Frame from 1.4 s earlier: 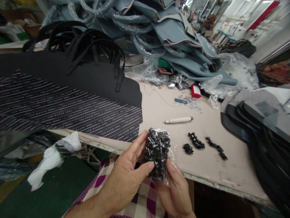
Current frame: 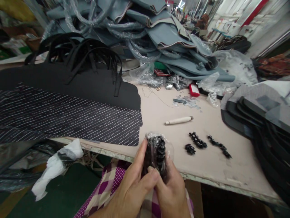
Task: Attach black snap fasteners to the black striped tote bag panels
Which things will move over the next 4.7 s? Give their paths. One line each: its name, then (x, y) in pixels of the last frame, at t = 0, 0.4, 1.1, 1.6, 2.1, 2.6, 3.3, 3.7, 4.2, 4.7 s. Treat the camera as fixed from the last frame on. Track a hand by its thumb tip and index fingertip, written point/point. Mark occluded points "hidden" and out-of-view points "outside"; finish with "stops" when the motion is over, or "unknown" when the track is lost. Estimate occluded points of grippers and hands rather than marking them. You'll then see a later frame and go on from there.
clear plastic bag of black snap fasteners: (157, 156) (137, 157) (140, 163) (142, 165) (145, 173) (148, 181) (150, 186) (149, 190) (153, 159) (151, 140)
left hand: (150, 166)/(146, 142) (110, 137)/(146, 134) (116, 144)/(152, 147) (120, 143)/(154, 150) (132, 152)/(156, 162) (136, 157)/(163, 160) (138, 157)/(164, 164) (137, 156)/(164, 178) (152, 158)/(153, 146) (127, 130)/(128, 123)
right hand: (147, 169)/(155, 146) (161, 178)/(165, 149) (143, 169)/(156, 140) (150, 168)/(154, 140) (148, 164)/(150, 149) (155, 155)/(150, 161) (152, 154)/(150, 148) (148, 168)/(145, 159) (157, 138)/(157, 145) (163, 126)/(170, 112)

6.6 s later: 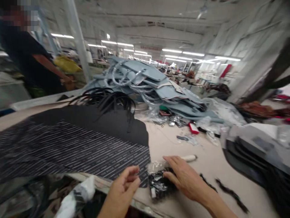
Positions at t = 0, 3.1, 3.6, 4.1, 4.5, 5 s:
clear plastic bag of black snap fasteners: (160, 182) (168, 131) stops
long thin strip of black snap fasteners: (232, 194) (218, 167) (168, 126) stops
thick strip of black snap fasteners: (208, 183) (208, 183) (208, 183) (208, 183) (207, 180) (186, 180)
right hand: (166, 176)/(163, 162) (213, 156)/(206, 162) (166, 127)/(166, 125) (203, 167)/(203, 167) (204, 172)/(203, 178) (163, 173)/(159, 176)

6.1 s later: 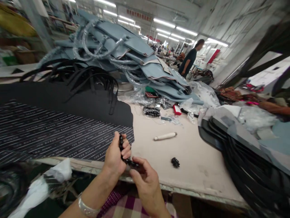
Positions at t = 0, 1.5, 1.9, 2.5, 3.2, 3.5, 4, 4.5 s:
thick strip of black snap fasteners: (125, 156) hidden (119, 150) (119, 164) (102, 156) (103, 149) (106, 150) (111, 151)
small cluster of black snap fasteners: (175, 162) (146, 109) (137, 107) stops
right hand: (134, 170)/(133, 161) (144, 108)/(143, 105) (136, 109)/(135, 106) (118, 166)/(104, 167) (92, 196)/(96, 199) (98, 189)/(107, 191) (136, 113)/(140, 118) (116, 133)/(112, 133)

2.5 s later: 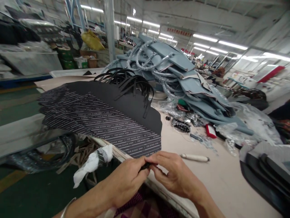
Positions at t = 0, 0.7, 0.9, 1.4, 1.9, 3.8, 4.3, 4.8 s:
thick strip of black snap fasteners: (146, 165) (136, 153) (136, 145) (137, 143) (138, 146) hidden (129, 94) (173, 116)
black striped tote bag panel with handle: (116, 114) (116, 114) (116, 114) (116, 114) (116, 114) (116, 116) (123, 119) (160, 160)
single black snap fastener: hidden hidden hidden hidden hidden hidden (197, 170) (253, 215)
left hand: (149, 168)/(152, 172) (142, 149)/(145, 152) (141, 144)/(142, 148) (144, 141)/(145, 145) (140, 147)/(144, 150) (122, 106)/(128, 99) (135, 100)/(130, 100) (180, 132)/(173, 127)
right hand: (154, 168)/(144, 163) (131, 184)/(133, 188) (133, 180)/(140, 187) (166, 122)/(169, 127) (151, 136)/(147, 134) unknown

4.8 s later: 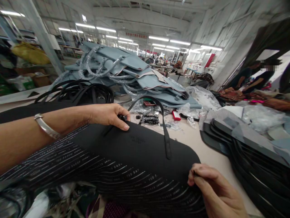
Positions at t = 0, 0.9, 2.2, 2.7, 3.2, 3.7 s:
black striped tote bag panel with handle: (122, 163) (125, 176) (123, 183) (121, 188) stops
single black snap fastener: (194, 173) (135, 180) (133, 179) (134, 184) (134, 182) (132, 180)
right hand: (198, 179)/(198, 176) (137, 180)/(135, 182) (137, 178)/(136, 180) (137, 184)/(134, 185) (137, 181)/(137, 185) (137, 181)/(133, 182)

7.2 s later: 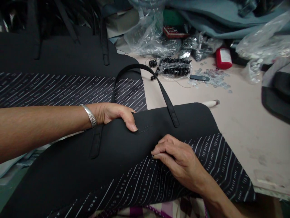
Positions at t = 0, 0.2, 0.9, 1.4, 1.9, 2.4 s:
black striped tote bag panel with handle: (140, 160) (140, 161) (139, 160) (138, 158) (137, 155) (136, 156)
single black snap fastener: (153, 156) (152, 156) (147, 153) (146, 152) stops
left hand: (132, 131)/(141, 138) (131, 130)/(140, 136) (132, 137)/(137, 141) (133, 140)/(138, 143) (133, 136)/(136, 136) (134, 136)/(137, 136)
right hand: (157, 154)/(153, 158) (155, 153)/(151, 158) (152, 151)/(153, 157) (152, 150)/(154, 158) (149, 149)/(153, 156) (150, 147)/(151, 154)

